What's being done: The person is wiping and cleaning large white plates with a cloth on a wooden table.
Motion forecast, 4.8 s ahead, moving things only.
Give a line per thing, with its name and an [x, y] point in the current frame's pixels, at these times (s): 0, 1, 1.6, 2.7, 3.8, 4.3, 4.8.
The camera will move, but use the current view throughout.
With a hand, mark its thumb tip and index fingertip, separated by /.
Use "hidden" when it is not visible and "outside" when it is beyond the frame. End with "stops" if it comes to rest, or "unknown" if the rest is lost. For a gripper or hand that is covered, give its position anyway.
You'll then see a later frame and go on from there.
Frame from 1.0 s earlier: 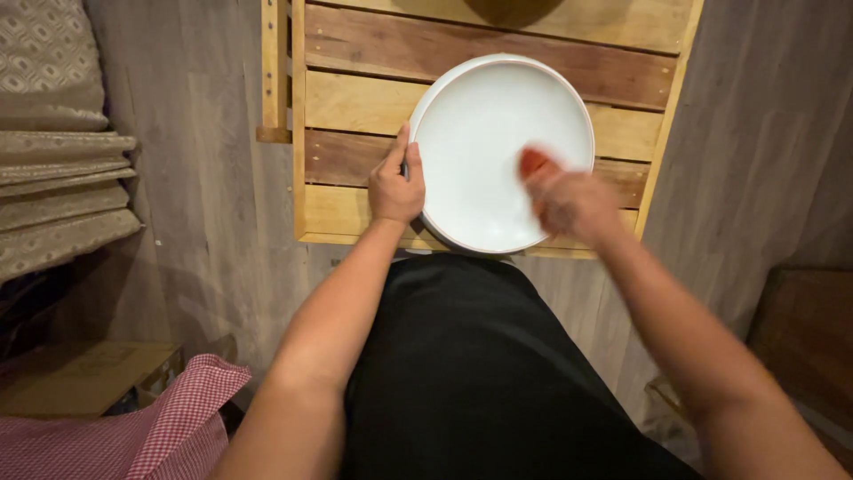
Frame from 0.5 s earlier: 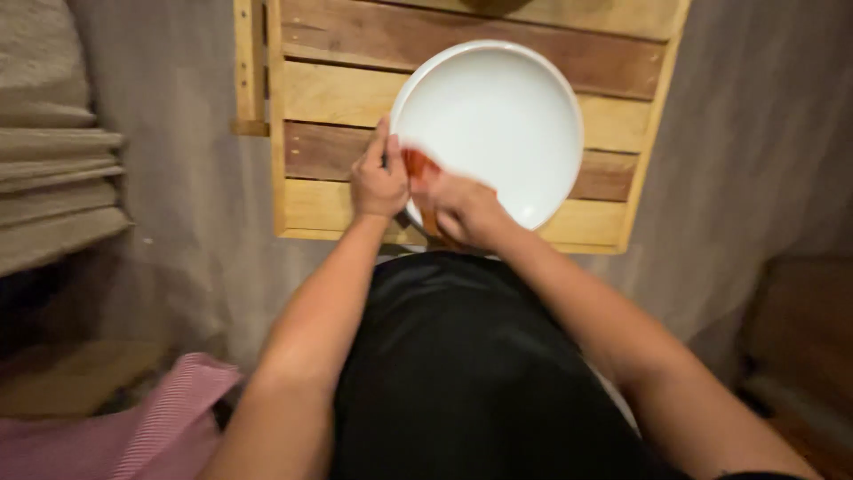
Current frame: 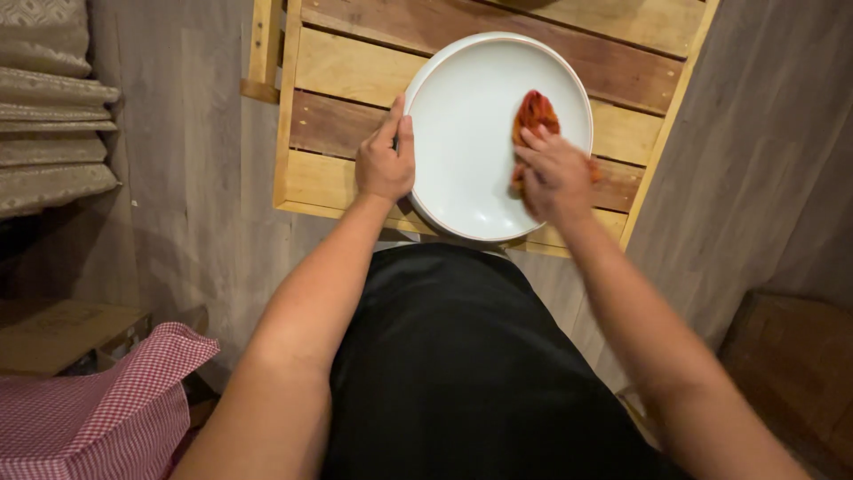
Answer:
large white plate: [497, 136] [491, 129] [499, 133] [498, 133] [501, 136] [500, 144] [539, 136]
orange-red cloth: [540, 137] [551, 107] [523, 181] [517, 70] [450, 152] [608, 154] [635, 141]
left hand: [408, 121]/[404, 94] [405, 126]/[401, 96] [405, 118]/[403, 92] [407, 115]/[405, 90] [406, 112]/[405, 89] [415, 112]/[406, 93] [494, 131]/[489, 102]
right hand: [526, 167]/[520, 150] [526, 139]/[525, 107] [525, 207]/[512, 189] [503, 96]/[518, 53] [449, 178]/[437, 151] [599, 171]/[597, 150] [654, 141]/[653, 120]

